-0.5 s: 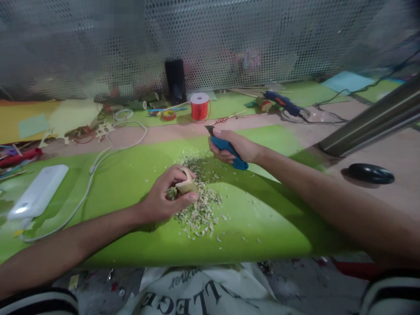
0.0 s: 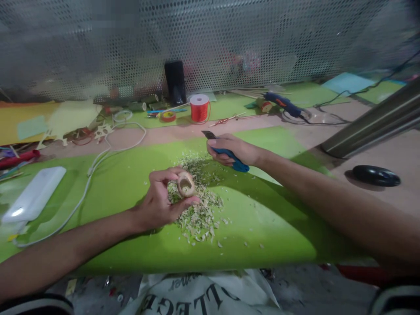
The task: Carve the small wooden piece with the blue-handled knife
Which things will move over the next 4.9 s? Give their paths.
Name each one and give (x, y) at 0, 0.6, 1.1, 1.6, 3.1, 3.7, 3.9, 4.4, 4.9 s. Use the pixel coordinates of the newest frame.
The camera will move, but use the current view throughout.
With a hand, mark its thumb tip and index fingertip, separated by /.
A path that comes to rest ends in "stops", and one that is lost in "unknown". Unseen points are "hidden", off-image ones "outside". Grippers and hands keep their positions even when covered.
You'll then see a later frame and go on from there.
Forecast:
small hollow wooden piece: (186, 185) (179, 182) (181, 182) (182, 170) (179, 168) (178, 176) stops
blue-handled knife: (226, 153) (224, 156) (224, 156) (224, 156) (224, 157) (223, 157) (223, 157) (223, 158) (223, 163)
left hand: (194, 201)/(181, 179) (188, 194)/(183, 168) (192, 192)/(181, 169) (186, 185)/(182, 159) (179, 176)/(182, 164) (173, 171)/(187, 168) (169, 168)/(184, 165) (183, 180)/(177, 167) (181, 180)/(185, 166)
right hand: (205, 143)/(216, 156) (203, 149)/(213, 159) (204, 148)/(212, 160) (202, 150)/(211, 161) (201, 151)/(210, 161) (200, 152)/(209, 162) (200, 152)/(209, 162) (200, 153)/(209, 162) (202, 144)/(207, 154)

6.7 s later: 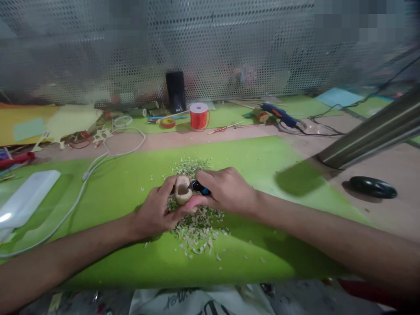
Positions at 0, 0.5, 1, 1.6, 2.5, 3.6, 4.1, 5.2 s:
small hollow wooden piece: (183, 190) (184, 192) (184, 195) (184, 200) (185, 199) (184, 204) (180, 202) (180, 205)
blue-handled knife: (203, 189) (204, 190) (205, 192) (206, 195) (207, 195) (203, 194) (200, 196) (201, 203)
left hand: (196, 208)/(190, 186) (193, 208)/(190, 181) (193, 211)/(190, 183) (193, 211)/(192, 184) (190, 212)/(193, 186) (193, 229)/(192, 213) (191, 225)/(188, 207) (192, 226)/(190, 195)
right hand: (185, 206)/(198, 188) (188, 208)/(201, 188) (186, 211)/(201, 187) (187, 217)/(203, 200) (185, 214)/(202, 200) (188, 222)/(204, 190) (186, 221)/(199, 191) (185, 226)/(198, 201)

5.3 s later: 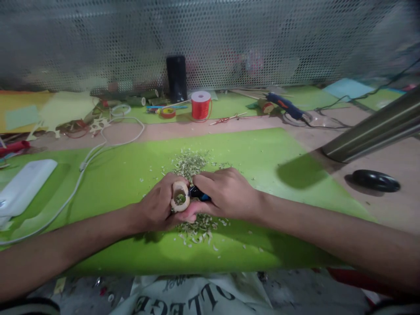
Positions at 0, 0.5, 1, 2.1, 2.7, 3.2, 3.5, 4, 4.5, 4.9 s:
small hollow wooden piece: (180, 197) (183, 196) (184, 196) (182, 193) (179, 191) (180, 195) (184, 196) (185, 198) (171, 187) (167, 195)
blue-handled knife: (202, 195) (207, 192) (208, 190) (210, 186) (206, 187) (206, 190) (206, 186) (203, 187) (209, 160) (207, 158)
left hand: (192, 218)/(190, 186) (197, 215)/(192, 188) (197, 213)/(192, 185) (198, 208)/(196, 180) (192, 206)/(193, 188) (193, 209)/(194, 189) (196, 215)/(194, 188) (195, 219)/(190, 189) (180, 186)/(183, 165) (169, 184)/(185, 175)
right hand: (185, 219)/(200, 192) (189, 216)/(208, 192) (188, 217)/(206, 196) (187, 207)/(214, 189) (187, 203)/(204, 187) (185, 213)/(198, 186) (185, 219)/(207, 186) (182, 224)/(205, 182) (186, 166)/(202, 159) (191, 163)/(205, 162)

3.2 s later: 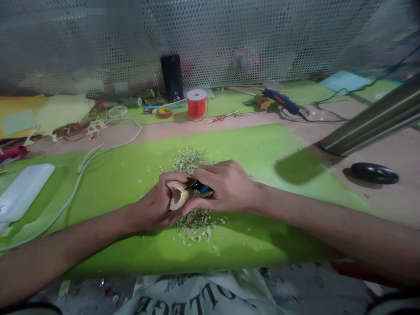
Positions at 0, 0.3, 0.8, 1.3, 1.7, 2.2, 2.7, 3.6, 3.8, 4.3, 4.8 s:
small hollow wooden piece: (178, 195) (182, 196) (183, 197) (168, 188) (164, 195) (164, 195) (179, 183) (181, 205) (181, 207) (182, 202) (181, 203)
blue-handled knife: (203, 189) (204, 185) (200, 186) (206, 159) (204, 157) (203, 161) (211, 164) (203, 194) stops
left hand: (192, 208)/(191, 189) (195, 214)/(191, 188) (194, 218)/(188, 189) (177, 186)/(179, 165) (166, 185)/(181, 175) (166, 192)/(185, 179) (191, 201)/(192, 177) (189, 206)/(185, 198) (189, 208)/(184, 200) (190, 207)/(181, 195) (187, 199)/(182, 193)
right hand: (182, 213)/(196, 185) (183, 219)/(205, 185) (180, 224)/(202, 181) (183, 166)/(199, 158) (188, 162)/(202, 161) (190, 163)/(196, 161) (189, 187)/(205, 166) (185, 234)/(201, 194) (185, 235)/(200, 194) (186, 224)/(197, 191) (188, 226)/(199, 196)

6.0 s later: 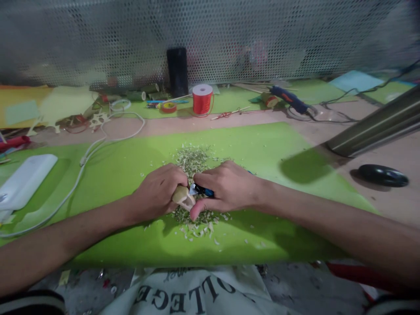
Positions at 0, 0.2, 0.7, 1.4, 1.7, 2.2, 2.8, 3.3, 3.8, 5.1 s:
left hand: (190, 194)/(185, 188) (191, 193)/(184, 185) (190, 193)/(185, 187) (191, 195)/(185, 186) (190, 194)/(185, 187) (193, 195)/(185, 186) (195, 202)/(186, 187) (196, 202)/(186, 187) (189, 192)/(186, 187) (194, 200)/(187, 187)
right hand: (191, 220)/(202, 191) (189, 215)/(203, 192) (188, 222)/(200, 187) (185, 215)/(199, 188) (187, 219)/(200, 189) (187, 220)/(200, 189) (187, 221)/(198, 187) (189, 221)/(199, 191) (186, 211)/(196, 193) (185, 213)/(200, 191)

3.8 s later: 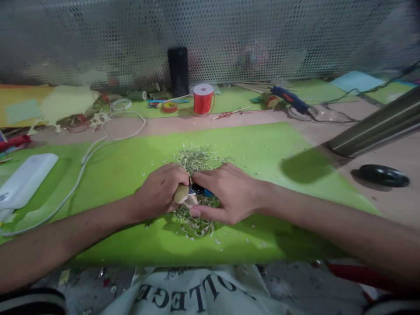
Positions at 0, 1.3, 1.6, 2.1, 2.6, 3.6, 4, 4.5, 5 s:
left hand: (190, 191)/(187, 187) (195, 200)/(188, 187) (195, 199)/(188, 186) (194, 196)/(188, 187) (194, 194)/(185, 182) (195, 196)/(187, 186) stops

